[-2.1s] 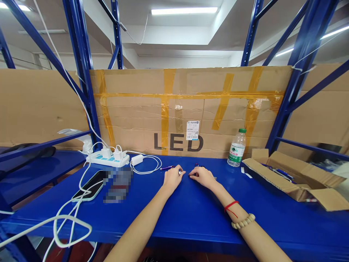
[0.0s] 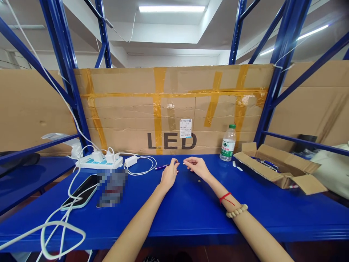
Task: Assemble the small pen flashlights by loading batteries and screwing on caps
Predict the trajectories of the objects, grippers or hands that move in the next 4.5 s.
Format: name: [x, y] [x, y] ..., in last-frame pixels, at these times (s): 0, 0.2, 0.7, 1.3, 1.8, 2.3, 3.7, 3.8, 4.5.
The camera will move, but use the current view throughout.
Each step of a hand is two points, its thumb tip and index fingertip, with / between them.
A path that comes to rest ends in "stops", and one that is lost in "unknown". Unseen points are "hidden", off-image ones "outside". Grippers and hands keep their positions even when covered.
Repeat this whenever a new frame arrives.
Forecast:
red pen flashlight: [176, 164] [177, 165] [180, 165] [182, 170] [181, 170] [181, 168] [178, 169] stops
left hand: [178, 164]/[179, 164] [179, 166]/[181, 165] [181, 166]/[184, 163] [184, 172]/[185, 173] [183, 171]/[183, 172] [183, 170]/[185, 166] [182, 170]/[180, 167] stops
right hand: [184, 162]/[183, 163] [184, 160]/[183, 159] [183, 162]/[182, 162] [186, 171]/[186, 171] [183, 171]/[186, 172] [184, 167]/[184, 169] [186, 170]/[184, 166] [185, 171]/[183, 166] [190, 170]/[185, 168]

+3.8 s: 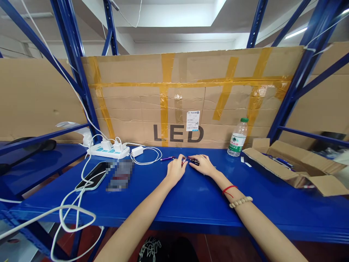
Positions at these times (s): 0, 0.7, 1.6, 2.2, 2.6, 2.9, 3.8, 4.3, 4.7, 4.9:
red flashlight cap: hidden [194, 161] [193, 159] [185, 158] [185, 164] [185, 166] [189, 153] [187, 154] stops
left hand: [187, 162]/[185, 159] [185, 160]/[182, 158] [181, 156]/[182, 159] [182, 157]/[182, 158] [183, 160]/[183, 159] [182, 160]/[182, 160] [185, 159]/[185, 158] [187, 160]/[186, 159] [185, 158]/[184, 157] [183, 157]/[183, 156]
right hand: [191, 163]/[188, 158] [195, 163]/[190, 160] [192, 158]/[191, 160] [185, 158]/[181, 158] [183, 168]/[186, 171] [184, 169]/[184, 169] [190, 154]/[186, 151] [189, 155]/[184, 152] [189, 156]/[184, 153] [189, 156]/[185, 150]

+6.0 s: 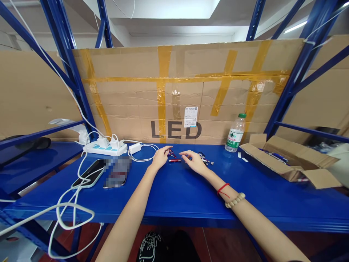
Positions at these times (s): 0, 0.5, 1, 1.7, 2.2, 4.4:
red pen flashlight: [169, 152] [170, 157] [162, 162] stops
purple pen flashlight: [164, 155] [164, 155] [164, 155] [173, 149] [178, 151] [179, 152]
left hand: [168, 151]/[174, 147] [168, 158]/[174, 157] [164, 154]/[167, 152] [173, 149]/[175, 148] [181, 151]/[182, 150] [181, 150]/[180, 156]

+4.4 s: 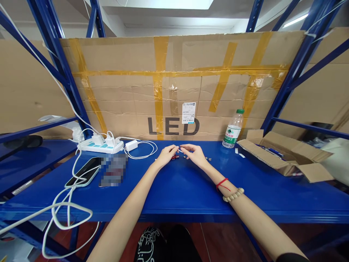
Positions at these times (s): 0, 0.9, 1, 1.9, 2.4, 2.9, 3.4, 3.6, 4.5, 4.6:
purple pen flashlight: [176, 149] [175, 152] [174, 151] [177, 152] [177, 149] [172, 148] [171, 147] [171, 148] [167, 147] [168, 147]
purple flashlight cap: hidden hidden hidden hidden hidden hidden hidden [203, 152] [186, 147] [184, 148]
left hand: [178, 146]/[178, 152] [180, 151]/[180, 155] [179, 148]/[178, 155] [178, 149]/[178, 155] [179, 148]/[182, 151] [176, 147]/[178, 149] [171, 142]/[176, 145] [172, 141]/[176, 144] [175, 143]/[172, 147] [177, 143]/[172, 148]
right hand: [181, 149]/[179, 147] [183, 149]/[183, 148] [182, 151]/[182, 149] [179, 155]/[181, 159] [182, 148]/[178, 145] [199, 143]/[198, 142] [202, 152]/[202, 151] [201, 155]/[202, 153] [187, 146]/[186, 146] [185, 147]/[183, 147]

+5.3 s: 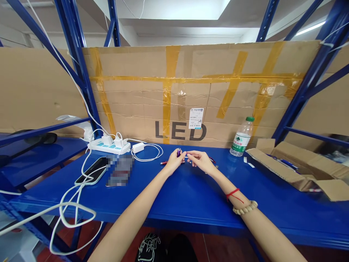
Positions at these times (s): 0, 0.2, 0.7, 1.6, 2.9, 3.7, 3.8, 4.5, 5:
purple pen flashlight: [179, 154] [179, 154] [180, 155] [184, 153] [171, 153] [165, 160] stops
purple flashlight cap: [187, 156] [186, 157] [188, 159] [189, 149] hidden hidden hidden hidden hidden
right hand: [187, 155]/[184, 154] [186, 159]/[183, 156] [186, 162]/[184, 162] [191, 151]/[186, 148] [188, 157]/[183, 152] [186, 164]/[184, 162] [186, 164]/[184, 162] [187, 155]/[185, 154] [196, 154]/[192, 152]

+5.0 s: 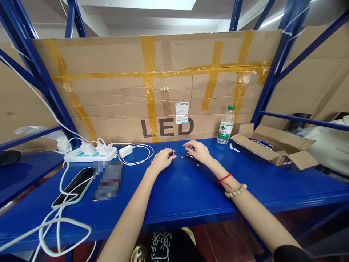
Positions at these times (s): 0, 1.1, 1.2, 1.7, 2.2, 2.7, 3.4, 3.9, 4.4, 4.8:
dark red flashlight cap: hidden hidden hidden hidden hidden hidden [194, 151] [192, 150] [183, 157] [183, 157]
right hand: [186, 149]/[183, 147] [182, 158]/[182, 157] [182, 158]/[182, 158] [178, 153]/[179, 153] [178, 153]/[179, 154] [199, 148]/[193, 146] [195, 154]/[194, 154] [191, 152]/[189, 150] [183, 159]/[178, 158] [179, 159]/[178, 160]

